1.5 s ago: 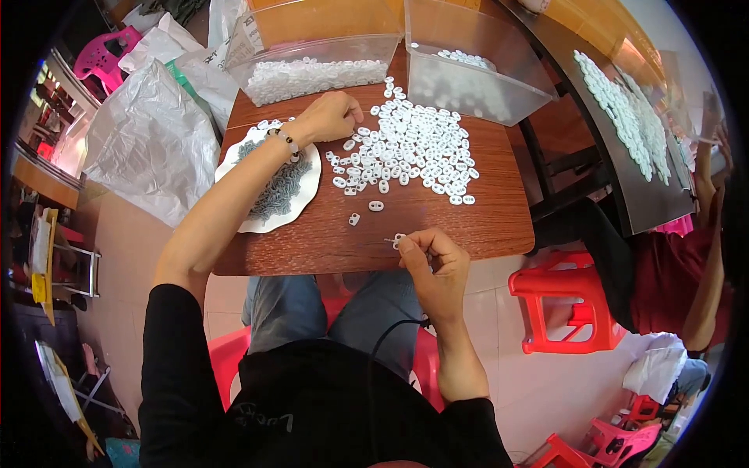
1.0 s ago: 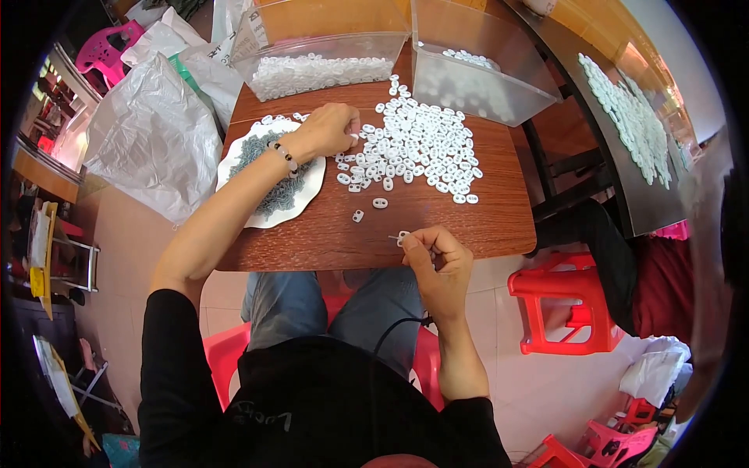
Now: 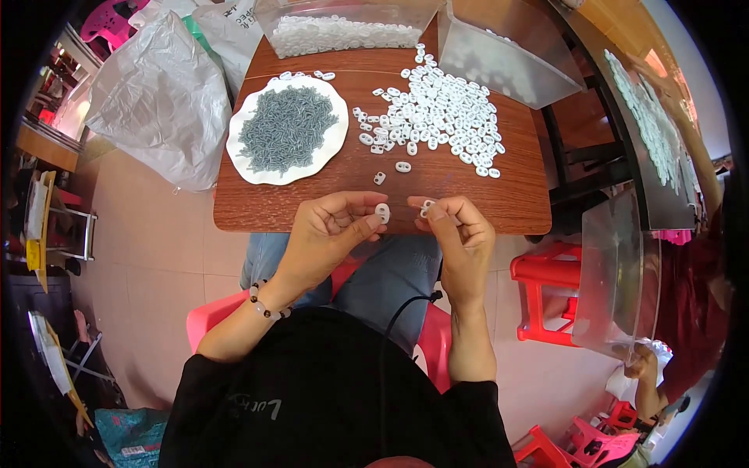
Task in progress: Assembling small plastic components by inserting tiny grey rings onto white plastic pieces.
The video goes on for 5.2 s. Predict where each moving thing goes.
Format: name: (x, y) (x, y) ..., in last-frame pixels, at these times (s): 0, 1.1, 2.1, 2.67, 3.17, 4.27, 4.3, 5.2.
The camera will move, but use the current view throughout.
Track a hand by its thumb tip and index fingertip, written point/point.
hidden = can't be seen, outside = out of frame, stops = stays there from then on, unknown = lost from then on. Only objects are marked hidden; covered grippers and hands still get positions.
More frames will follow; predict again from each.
small white plastic insert: (427, 209) (398, 230) (394, 230) (385, 234) (387, 253) (393, 245) (393, 245) (385, 246)
white oval two-hole shell: (383, 213) (377, 226) (376, 228) (375, 235) (379, 251) (395, 237) (394, 237) (386, 240)
tiny grey spring: (417, 207) (388, 229) (385, 229) hidden hidden hidden hidden hidden
left hand: (378, 221)/(385, 199) (368, 226)/(383, 216) (366, 225)/(378, 216) (371, 236)/(380, 226) (371, 251)/(383, 246) (380, 235)/(393, 250) (380, 237)/(393, 251) (374, 242)/(384, 256)
right hand: (438, 208)/(428, 213) (404, 232)/(406, 236) (400, 231)/(402, 235) (390, 239)/(392, 242) (384, 255)/(382, 228) (398, 257)/(382, 224) (398, 256)/(382, 223) (386, 253)/(372, 229)

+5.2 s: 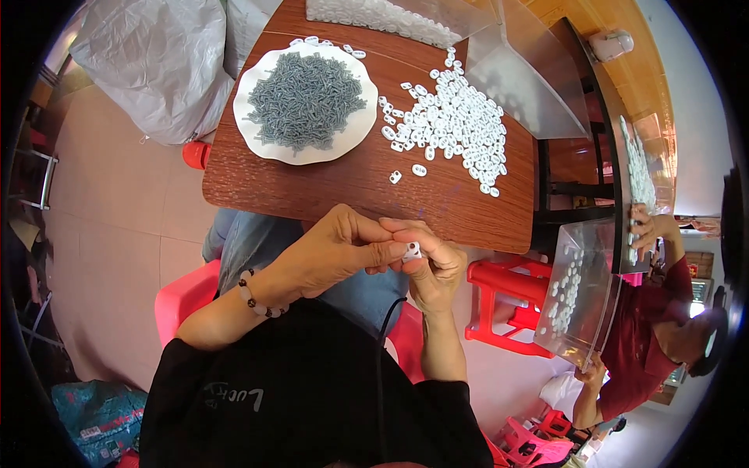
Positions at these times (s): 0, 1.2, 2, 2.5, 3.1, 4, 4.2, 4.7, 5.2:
white oval two-hole shell: (412, 249) (407, 225) (394, 227) (397, 225) (394, 217) hidden hidden hidden hidden
left hand: (405, 251)/(406, 264) (396, 217)/(402, 236) (379, 216)/(388, 230) (385, 218)/(392, 233) (380, 212)/(390, 223) (372, 201)/(386, 209) stops
right hand: (413, 264)/(395, 234) (443, 234)/(398, 199) (398, 239)/(379, 209) (399, 230)/(384, 207) (392, 225)/(390, 205) (550, 83)/(549, 79) (511, 118)/(504, 120) (432, 176)/(434, 165) (401, 184)/(399, 172)

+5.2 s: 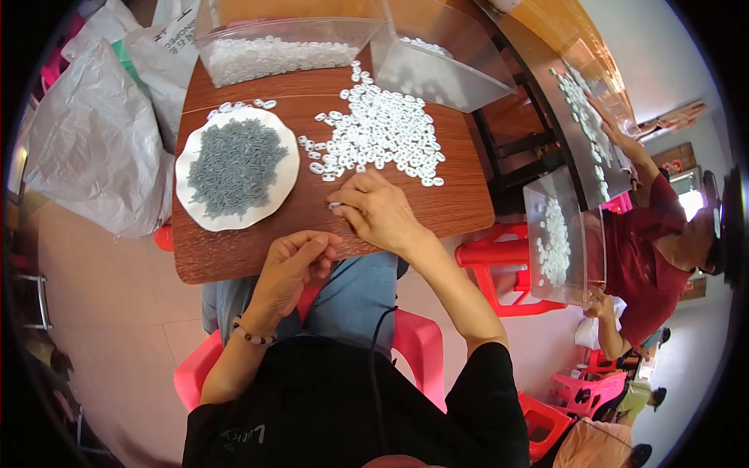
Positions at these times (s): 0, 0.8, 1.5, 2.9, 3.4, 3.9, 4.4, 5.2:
small white plastic insert: (335, 206) (329, 237) (327, 246) hidden hidden hidden (398, 194) (397, 194)
left hand: (323, 238)/(338, 242) (317, 235)/(323, 230) (320, 243)/(321, 247) (246, 154)/(257, 149) (229, 49)/(231, 43) (339, 147)/(343, 141) (384, 165)/(390, 151) (373, 149)/(374, 145)
right hand: (343, 209)/(338, 200) (335, 235)/(339, 230) (334, 251)/(330, 251) (384, 207)/(382, 211) (406, 192)/(400, 194) (402, 197)/(399, 197) (396, 196)/(395, 195) (395, 195)/(395, 193)

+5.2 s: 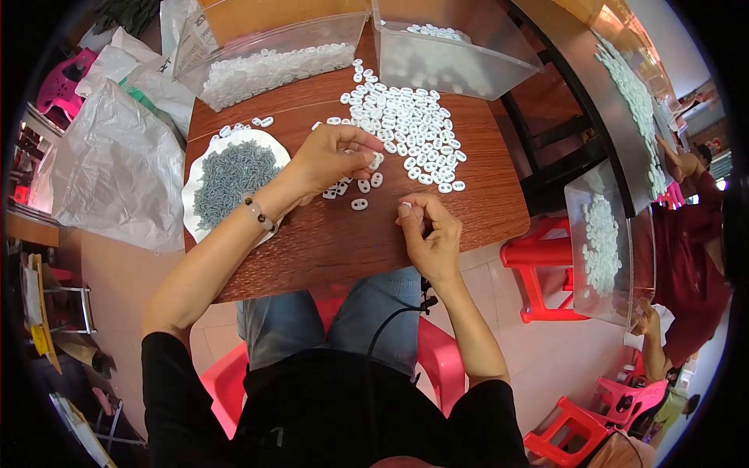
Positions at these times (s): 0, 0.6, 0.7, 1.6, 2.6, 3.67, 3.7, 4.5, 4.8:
white oval two-hole shell: (376, 161) hidden hidden (332, 220) stops
left hand: (375, 157)/(379, 152) (329, 223)/(344, 207) (330, 227)/(342, 211) (235, 178)/(232, 178) (226, 171)/(224, 177) (210, 177)/(220, 176) (210, 177)/(220, 176) (223, 184)/(233, 185) (227, 182)/(236, 182)
right hand: (406, 206)/(406, 203) (405, 206)/(404, 206) (404, 206)/(404, 204) (399, 206)/(401, 203) (399, 206)/(400, 200) (224, 192)/(237, 193) (221, 194)/(236, 196) (233, 186)/(239, 189) (240, 179)/(244, 183)

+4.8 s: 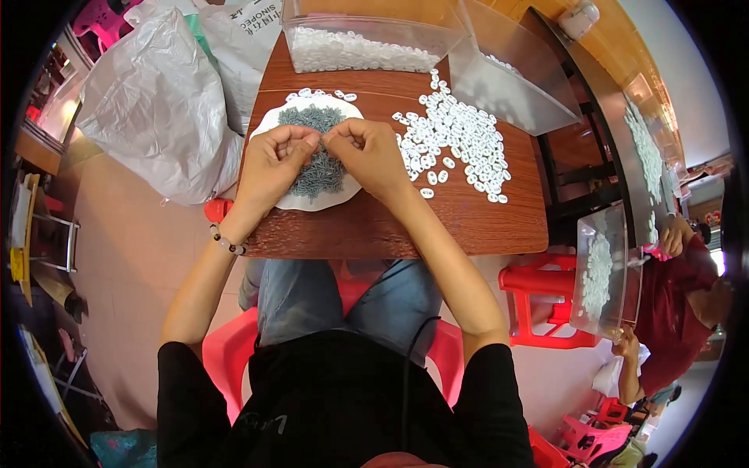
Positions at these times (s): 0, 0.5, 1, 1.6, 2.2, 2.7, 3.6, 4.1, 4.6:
small white plastic insert: hidden hidden hidden (400, 205) (429, 243) (425, 245) stops
tiny grey spring: hidden hidden (336, 131) (387, 211) (420, 242) (419, 242) (419, 240) hidden hidden
left hand: (314, 137)/(317, 141) (319, 136)/(323, 146) (325, 134)/(328, 132) (378, 206)/(380, 208) (415, 239)/(414, 243) (413, 241)/(413, 243) (414, 235)/(416, 241) (414, 241)/(412, 243) (414, 243)/(413, 244)
right hand: (326, 139)/(326, 144) (329, 139)/(332, 143) (346, 135)/(339, 141) (403, 206)/(398, 201) (435, 244)/(432, 248) (431, 245)/(429, 251) stops

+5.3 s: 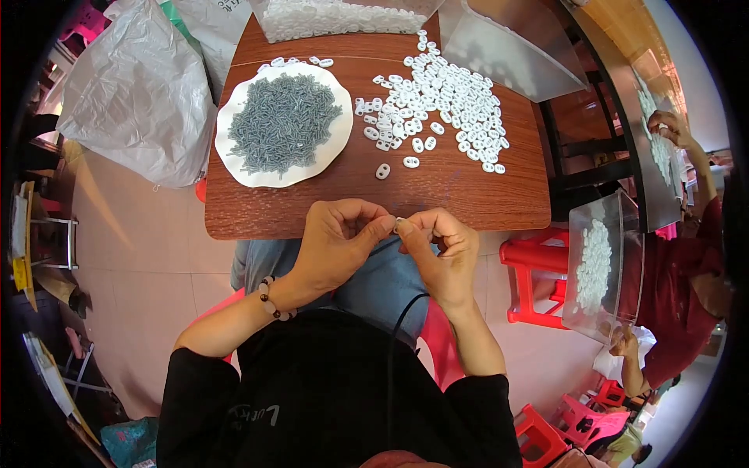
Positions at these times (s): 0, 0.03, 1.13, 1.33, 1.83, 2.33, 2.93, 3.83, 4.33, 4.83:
small white plastic insert: (399, 223) (399, 224) (421, 188) (427, 187) (425, 196) (421, 195) (408, 200) (420, 222) stops
left hand: (391, 222)/(392, 222) (391, 221)/(391, 221) (381, 198)/(390, 198) (352, 191)/(362, 190) (299, 142)/(293, 130) (292, 102)/(288, 108) (346, 133)/(348, 153) (409, 204)/(415, 220) stops
right hand: (404, 227)/(405, 231) (403, 227)/(404, 231) (430, 188)/(421, 198) (435, 189)/(428, 198) (433, 195)/(429, 203) (430, 194)/(423, 201) (418, 201)/(410, 206) (429, 224)/(424, 229) (425, 224)/(425, 227) (422, 226)/(424, 230)

